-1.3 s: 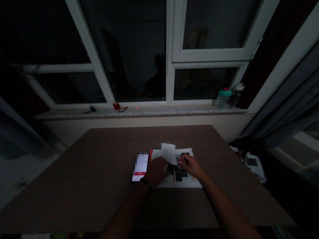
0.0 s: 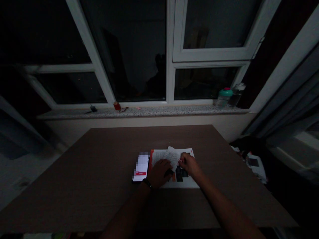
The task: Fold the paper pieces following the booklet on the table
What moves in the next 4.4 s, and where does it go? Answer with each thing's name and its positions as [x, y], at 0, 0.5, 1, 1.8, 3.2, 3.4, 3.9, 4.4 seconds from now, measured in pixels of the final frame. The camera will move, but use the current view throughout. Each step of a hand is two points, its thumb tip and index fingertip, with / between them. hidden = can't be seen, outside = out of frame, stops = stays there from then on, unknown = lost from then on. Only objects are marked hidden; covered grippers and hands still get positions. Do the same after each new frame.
small pink and white eraser-like tool: [180, 161] [176, 165] [179, 162] [180, 161] [185, 156] [180, 159] [177, 164] [176, 164]
left hand: [171, 176]/[174, 169] [170, 176]/[173, 169] [171, 175]/[176, 167] [172, 174]/[176, 167] [171, 174]/[174, 163] stops
right hand: [181, 162]/[183, 162] [178, 167]/[179, 167] [180, 164]/[181, 164] [180, 163]/[182, 163] [185, 157]/[185, 157] [181, 160]/[181, 160] [178, 166]/[179, 166] [178, 167]/[178, 167]

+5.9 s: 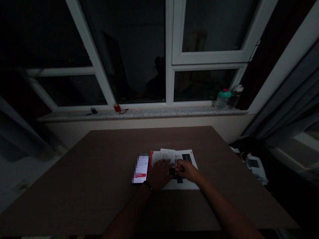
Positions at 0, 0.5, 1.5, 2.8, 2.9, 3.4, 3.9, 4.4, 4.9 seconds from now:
small pink and white eraser-like tool: [177, 169] [177, 167] [177, 164] [181, 164] [181, 164] [182, 164] [182, 163] [181, 164] [177, 164]
left hand: [171, 177]/[174, 165] [170, 177]/[174, 166] [166, 170]/[173, 165] [168, 176]/[171, 165] [170, 176]/[172, 163] [172, 179]/[172, 165] [168, 176]/[172, 165] [170, 178]/[174, 172] [165, 170]/[167, 161]

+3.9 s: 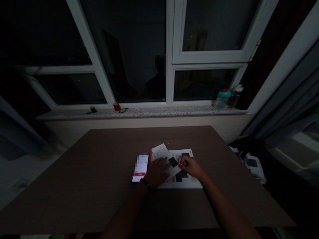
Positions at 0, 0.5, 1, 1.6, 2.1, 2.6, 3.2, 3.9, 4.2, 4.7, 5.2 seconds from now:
folded printed paper sheet: [166, 161] [171, 166] [167, 168] [166, 169] [166, 169] [165, 170] [164, 170] [163, 169] [163, 169] [167, 168] [169, 166]
small pink and white eraser-like tool: [181, 163] [180, 163] [177, 164] [175, 167] [177, 160] [174, 167] [174, 167] [178, 161] [182, 157] [175, 166] [177, 163]
left hand: [168, 175]/[172, 164] [169, 177]/[173, 171] [164, 169]/[166, 160] [168, 172]/[167, 161] [168, 173]/[168, 161] [169, 173]/[168, 162] [170, 173]/[170, 164] [170, 174]/[170, 165] [169, 173]/[170, 165] [169, 168]/[169, 161] [164, 166]/[164, 156]
right hand: [180, 165]/[183, 166] [180, 165]/[181, 164] [178, 167]/[179, 167] [176, 169]/[177, 168] [178, 162]/[179, 163] [176, 168]/[176, 168] [177, 167]/[177, 168] [180, 161]/[180, 163] [183, 157]/[182, 159] [176, 169]/[175, 168] [179, 165]/[174, 162]

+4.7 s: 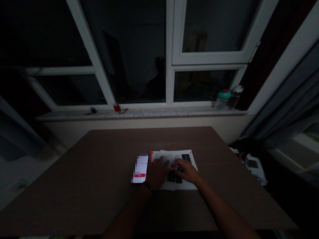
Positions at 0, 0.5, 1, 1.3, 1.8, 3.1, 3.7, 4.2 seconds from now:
small pink and white eraser-like tool: [174, 167] [177, 164] [177, 164] [177, 162] [176, 162] [175, 163] [179, 158] [184, 157]
left hand: [169, 169]/[169, 162] [164, 167]/[164, 157] [168, 169]/[169, 158] [170, 172]/[172, 159] [167, 171]/[170, 160] [168, 175]/[174, 166] [167, 167]/[168, 157] [167, 172]/[165, 161]
right hand: [176, 170]/[175, 169] [178, 166]/[174, 163] [178, 165]/[173, 162] [177, 164]/[173, 159] [177, 166]/[172, 159] [176, 168]/[172, 159] [181, 159]/[178, 157] [185, 157]/[183, 157]

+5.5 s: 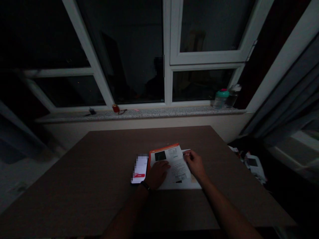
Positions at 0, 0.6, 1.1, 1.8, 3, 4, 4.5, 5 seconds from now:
small pink and white eraser-like tool: [186, 156] [182, 155] [171, 158] [176, 160] [175, 163] [182, 158] [180, 157] [180, 161]
left hand: [165, 172]/[171, 167] [174, 181]/[177, 170] [162, 163]/[163, 157] [163, 169]/[164, 161] [160, 166]/[164, 161] [166, 172]/[167, 162] stops
right hand: [186, 155]/[184, 154] [183, 157]/[182, 151] [176, 163]/[172, 154] [178, 165]/[174, 156] [177, 168]/[173, 158] [182, 159]/[180, 156] [180, 161]/[178, 155] [181, 165]/[177, 159]

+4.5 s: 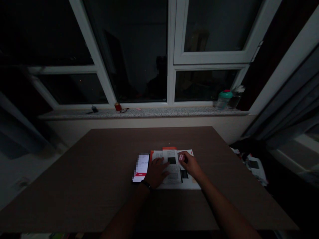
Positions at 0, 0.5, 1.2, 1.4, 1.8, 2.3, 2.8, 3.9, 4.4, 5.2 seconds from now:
folded printed paper sheet: [171, 165] [171, 165] [171, 165] [171, 165] [171, 165] [169, 163] [170, 163] [170, 162] [168, 159] [168, 160]
small pink and white eraser-like tool: [181, 157] [181, 161] [181, 160] [181, 160] [182, 164] [181, 163] [182, 161] [179, 163] stops
left hand: [168, 172]/[169, 162] [168, 170]/[170, 163] [170, 173]/[170, 162] [171, 173]/[172, 164] [171, 174]/[171, 165] [169, 171]/[169, 162] [163, 166]/[168, 160] [166, 171]/[168, 162] stops
right hand: [181, 161]/[179, 155] [181, 165]/[178, 159] [180, 163]/[178, 158] [180, 163]/[178, 160] [180, 171]/[177, 162] [179, 168]/[176, 160] [183, 163]/[177, 157] [181, 169]/[177, 162] [179, 166]/[177, 159] [179, 166]/[179, 161]

